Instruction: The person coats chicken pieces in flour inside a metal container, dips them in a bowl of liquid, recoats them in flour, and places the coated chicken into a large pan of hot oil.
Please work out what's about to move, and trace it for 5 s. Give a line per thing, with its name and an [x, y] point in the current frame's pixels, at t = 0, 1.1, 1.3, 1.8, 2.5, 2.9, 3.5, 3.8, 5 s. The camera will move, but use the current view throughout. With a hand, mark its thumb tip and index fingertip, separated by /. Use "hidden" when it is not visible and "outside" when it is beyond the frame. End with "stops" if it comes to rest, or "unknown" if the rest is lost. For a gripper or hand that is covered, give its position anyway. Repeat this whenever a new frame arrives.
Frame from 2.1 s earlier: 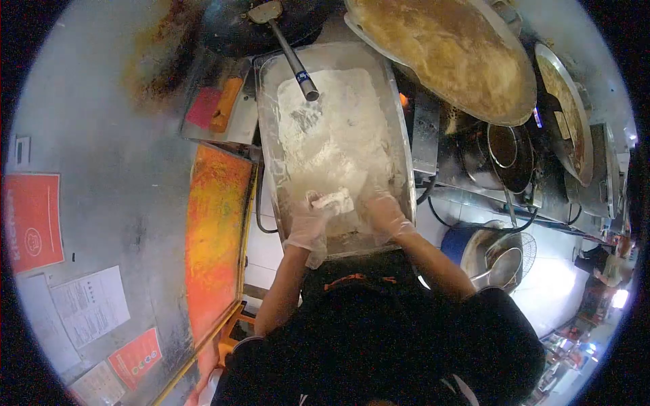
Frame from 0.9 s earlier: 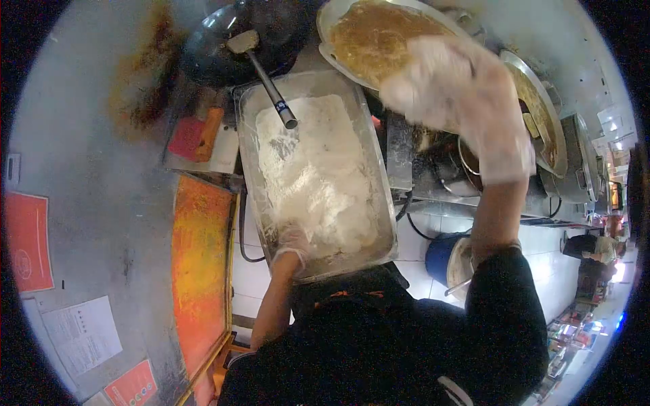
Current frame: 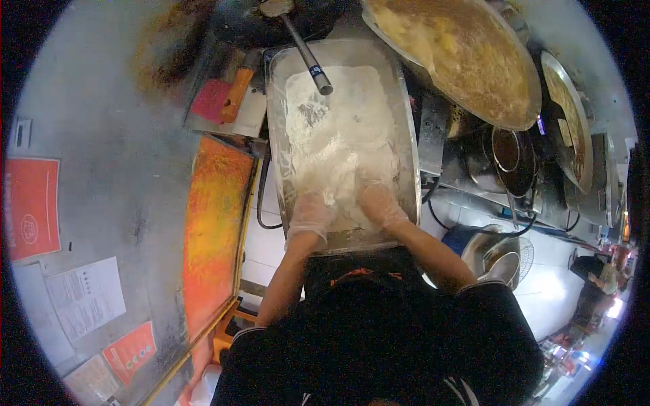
flour-coated chicken piece: [329, 195] [390, 195] [484, 140] [468, 30] hidden hidden hidden hidden hidden
flour-coated chicken piece: hidden hidden hidden hidden [336, 197] [366, 185] [375, 193] [376, 194] [514, 87]
left hand: [334, 206]/[319, 200] [327, 186]/[316, 172] [339, 199]/[321, 181] [351, 178]/[325, 161] [325, 205]/[317, 198] [330, 196]/[317, 182] [359, 201]/[345, 165] [359, 198]/[363, 189] [353, 194]/[340, 181]
right hand: [363, 190]/[366, 186] [398, 194]/[392, 187] [513, 124]/[500, 111] [477, 20]/[469, 13] [371, 171]/[374, 169] [380, 182]/[380, 173] [369, 194]/[365, 189] [366, 198]/[370, 186] [526, 118]/[521, 109]

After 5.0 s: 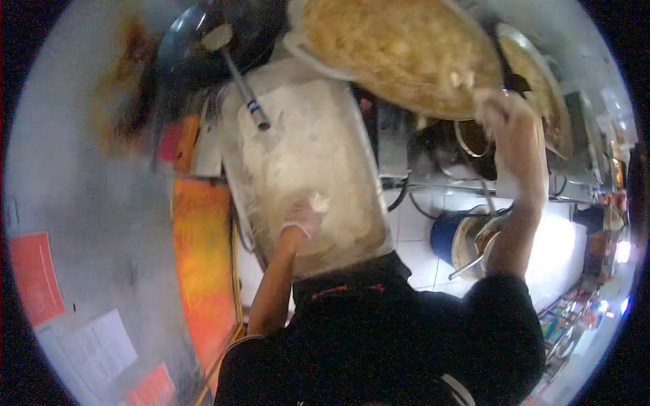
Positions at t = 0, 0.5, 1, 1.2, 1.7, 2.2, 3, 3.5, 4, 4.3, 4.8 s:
flour-coated chicken piece: [319, 202] [330, 235] [311, 212] [301, 223] [313, 205] [322, 201] outside hidden hidden hidden hidden
flour-coated chicken piece: hidden hidden hidden hidden hidden hidden [337, 232] [317, 227] [343, 226] [352, 196] [439, 6]
left hand: [323, 214]/[309, 202] [325, 210]/[340, 217] [323, 227]/[307, 217] [306, 229]/[292, 216] [321, 209]/[309, 194] [296, 210]/[290, 198] [335, 232]/[331, 227] [324, 230]/[319, 222] [301, 230]/[286, 212] [299, 221]/[291, 214] [274, 221]/[260, 210]
right hand: [479, 111]/[474, 102] [325, 212]/[326, 206] [336, 195]/[338, 186] [341, 208]/[337, 195] [326, 206]/[318, 190] [337, 205]/[325, 198] outside [409, 29]/[392, 15] [356, 228]/[355, 225] [375, 179]/[376, 161] outside

